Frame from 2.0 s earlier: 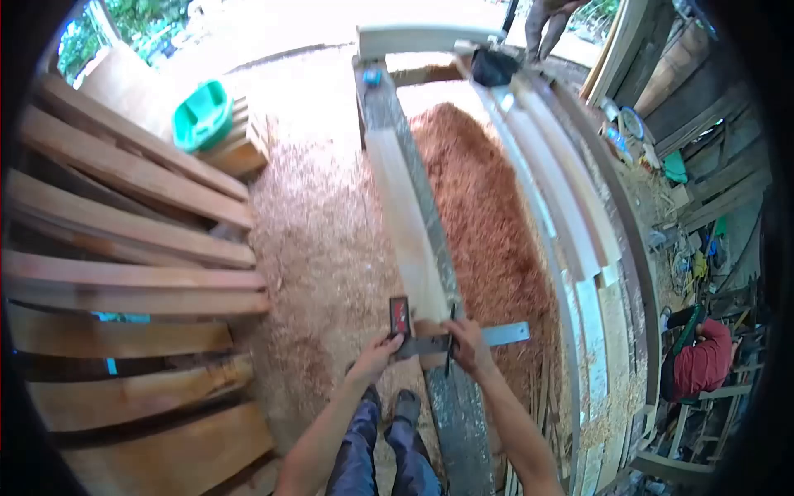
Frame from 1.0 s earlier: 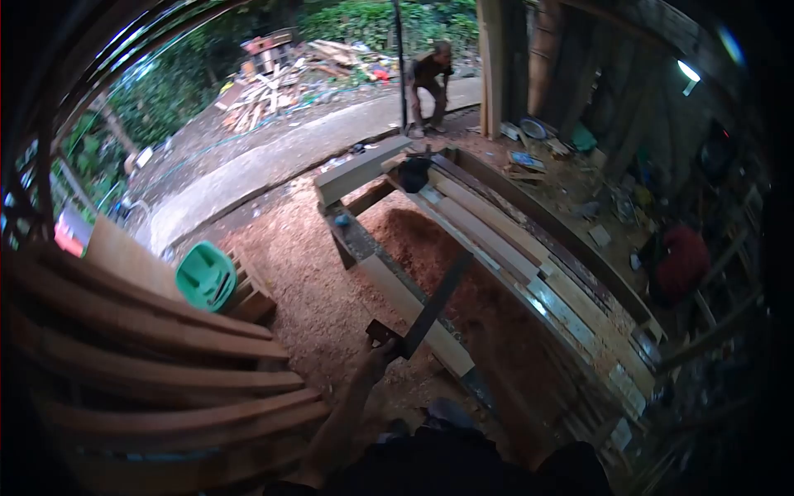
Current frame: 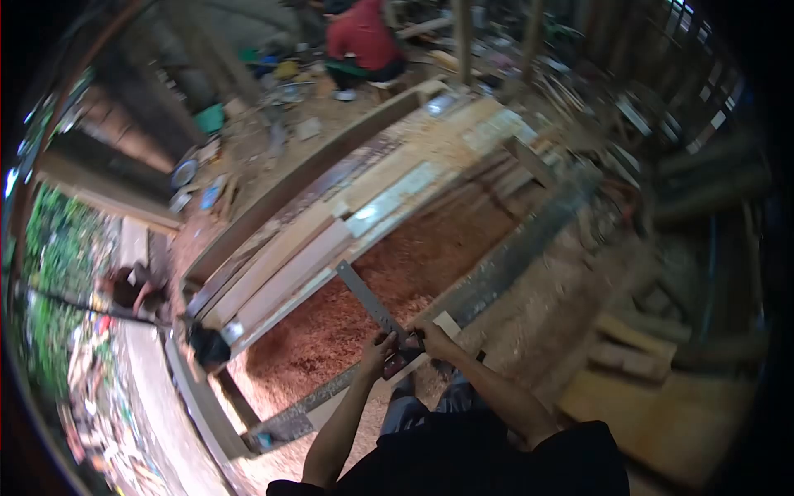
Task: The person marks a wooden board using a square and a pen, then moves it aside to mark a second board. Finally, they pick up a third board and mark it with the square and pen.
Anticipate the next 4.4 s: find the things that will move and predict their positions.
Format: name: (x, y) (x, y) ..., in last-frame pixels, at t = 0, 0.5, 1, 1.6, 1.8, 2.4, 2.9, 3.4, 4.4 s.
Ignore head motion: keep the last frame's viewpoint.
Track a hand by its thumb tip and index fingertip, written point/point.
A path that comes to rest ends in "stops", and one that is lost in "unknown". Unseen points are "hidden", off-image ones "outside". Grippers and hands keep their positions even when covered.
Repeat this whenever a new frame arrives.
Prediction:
metal try square with black and red handle: (383, 319) (422, 331) (441, 333) (439, 330) stops
left hand: (393, 334)/(396, 337) (430, 337)/(429, 341) (439, 347)/(439, 329) (437, 348)/(432, 324) (440, 351)/(436, 325) (439, 345)/(432, 318) unknown
right hand: (406, 342)/(406, 334) (442, 362)/(449, 358) (447, 355)/(451, 352) (445, 354)/(452, 348) (447, 353)/(455, 346) (446, 360)/(455, 356) (447, 354)/(455, 347) (447, 354)/(455, 347) (440, 360)/(449, 356)

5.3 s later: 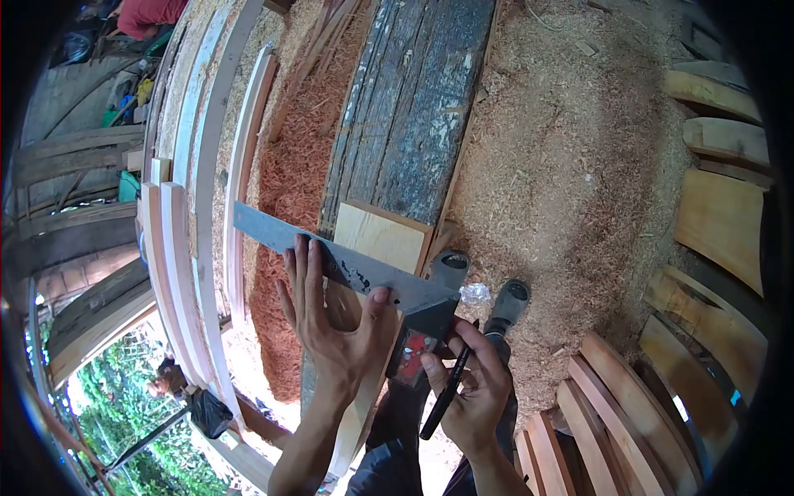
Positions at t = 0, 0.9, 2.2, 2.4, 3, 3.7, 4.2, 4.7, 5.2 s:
metal try square with black and red handle: (372, 275) (361, 269) (319, 265) (322, 262) (326, 266) (354, 271) (366, 275) (367, 281) (364, 283)
black pen: (449, 382) (430, 382) (367, 258) (371, 255) (362, 266) (464, 338) (466, 362) (453, 365) (452, 371)
left hand: (383, 290)/(310, 245) (380, 287)/(309, 241) (361, 295)/(297, 244) (363, 296)/(298, 245) (365, 293)/(299, 243) (337, 270)/(290, 248) (320, 262)/(319, 255) stops
right hand: (427, 358)/(457, 318) (405, 367)/(439, 320) (328, 256)/(324, 238) (332, 255)/(327, 239) (328, 265)/(320, 246) (417, 313)/(443, 278) (421, 318)/(453, 293) (417, 326)/(452, 302) (418, 331)/(450, 306)

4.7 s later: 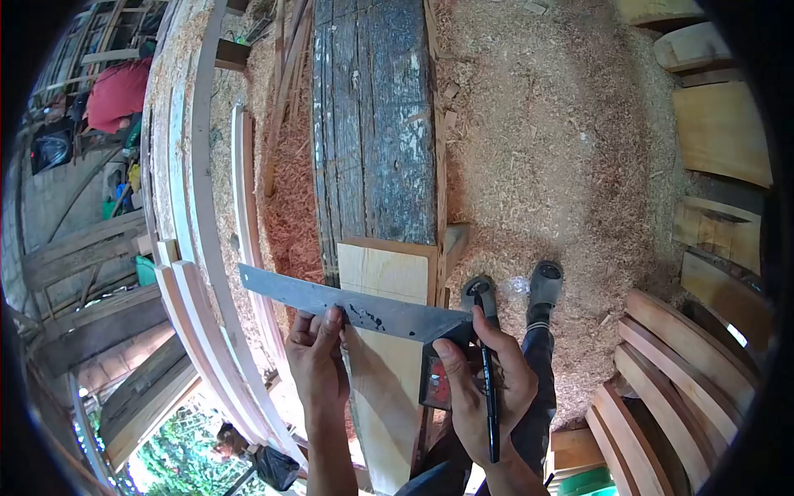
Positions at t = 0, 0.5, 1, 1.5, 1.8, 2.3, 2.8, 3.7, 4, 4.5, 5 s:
metal try square with black and red handle: (382, 315) (380, 318) (380, 316) (380, 317) (380, 317) (378, 315) (373, 313) (376, 312) (381, 314) (357, 312) (343, 310)
black pen: (488, 378) (489, 384) (486, 383) (489, 384) (489, 385) (487, 385) (500, 393) (495, 389) (492, 387) (516, 371) (439, 359)
left hand: (331, 313)/(327, 302) (335, 312)/(328, 300) (327, 314)/(327, 305) (331, 310)/(328, 304) (332, 312)/(329, 305) (330, 311)/(328, 304) (329, 314)/(309, 310) (402, 327)/(338, 310) (410, 325)/(340, 313) (404, 333)/(333, 313) (399, 337)/(332, 310)
right hand: (441, 349)/(471, 314) (443, 353)/(471, 318) (443, 351)/(472, 314) (440, 354)/(471, 316) (442, 353)/(471, 315) (440, 354)/(470, 316) (444, 350)/(473, 317) (433, 377)/(470, 326) (432, 378)/(466, 328) (481, 344)/(466, 320) (388, 346)/(384, 320)

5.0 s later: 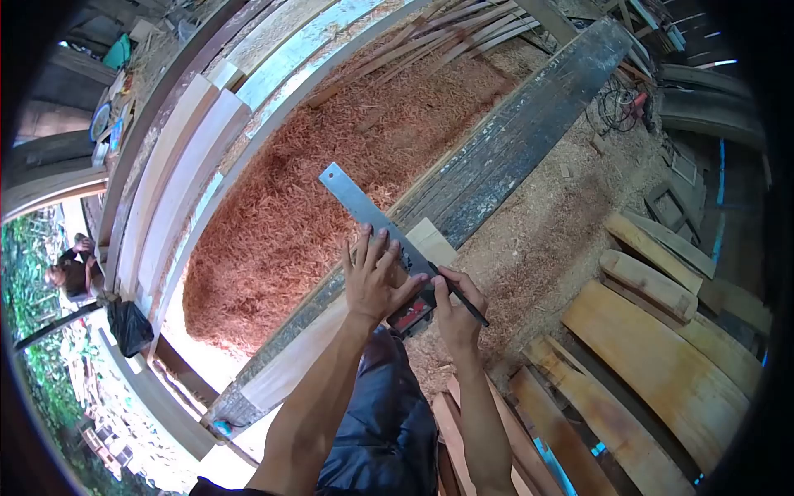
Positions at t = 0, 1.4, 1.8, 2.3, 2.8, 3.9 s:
metal try square with black and red handle: (402, 248) (404, 248) (405, 238) (401, 238) (360, 379) (498, 326)
black pen: (460, 295) (472, 316) (459, 301) (452, 305) (425, 435) (595, 349)
left hand: (422, 279)/(396, 244) (425, 280)/(397, 245) (383, 257)/(389, 242) (356, 270)/(376, 256) (282, 390)/(267, 374) (374, 397)/(374, 378)
right hand: (441, 279)/(442, 268) (458, 297)/(462, 287) (432, 290)/(435, 287) (424, 296)/(429, 295) (396, 433)/(402, 422) (570, 365)/(588, 331)

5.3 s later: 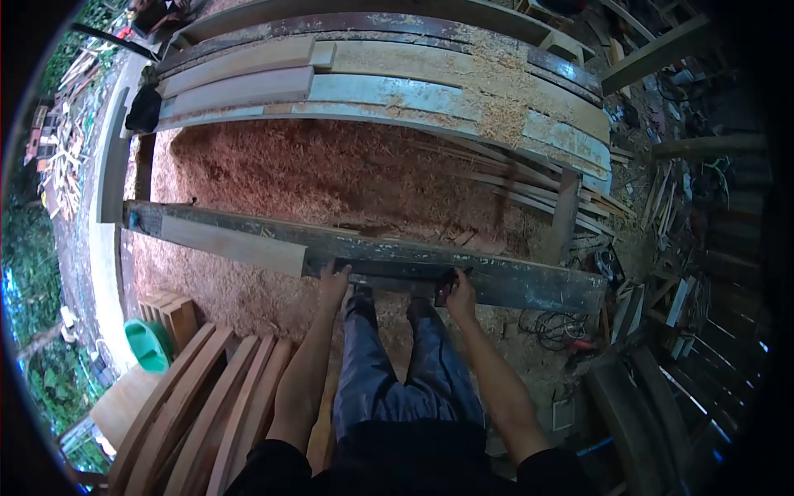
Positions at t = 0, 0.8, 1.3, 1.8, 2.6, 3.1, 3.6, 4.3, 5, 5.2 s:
metal try square with black and red handle: (407, 270) (464, 282) (458, 285) (404, 270) stops
light wooden board: (231, 246) (231, 246) (231, 246) (231, 246) (231, 246) (231, 246) (218, 239) (219, 240) (203, 247) (203, 245)
left hand: (347, 268)/(334, 261) (460, 287)/(471, 273) (452, 295)/(463, 276) (326, 389)/(321, 382) (309, 412)/(308, 405) (254, 355)/(254, 347) (176, 270)/(179, 267) (168, 229)/(170, 223) (151, 234)/(162, 235) (152, 237)/(157, 236)
right hand: (454, 286)/(456, 268) (478, 295)/(482, 284) (482, 305)/(490, 282) (469, 342)/(468, 339) (362, 345)/(366, 334) (316, 276)/(324, 268) (306, 249)/(320, 233) (304, 252)/(325, 255) (295, 248)/(315, 255) (300, 251)/(320, 247)

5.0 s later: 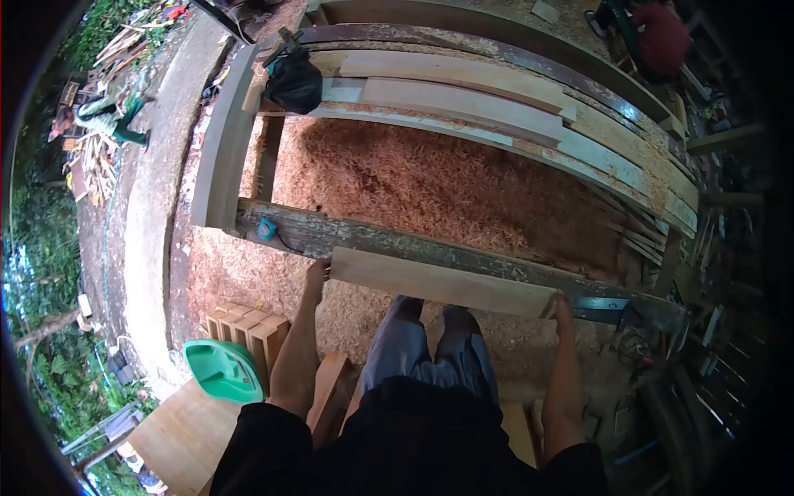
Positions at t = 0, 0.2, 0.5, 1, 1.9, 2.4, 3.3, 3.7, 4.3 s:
light wooden board: (442, 284) (443, 282) (442, 281) (463, 250) (410, 176) (400, 163) (453, 151) (459, 140) (456, 113)
left hand: (323, 257)/(333, 258) (329, 261)/(330, 259) (330, 259)/(329, 261) (327, 247)/(328, 233) (447, 60)/(452, 60) (250, 54)/(299, 24) outside outside (419, 70)/(421, 76)
right hand: (559, 290)/(562, 295) (555, 292)/(563, 287) (554, 286)/(557, 286) (591, 258)/(585, 254) (487, 149)/(498, 91) (391, 217)/(416, 193) (500, 195)/(452, 196) (501, 179)/(459, 169) (453, 223)/(539, 130)

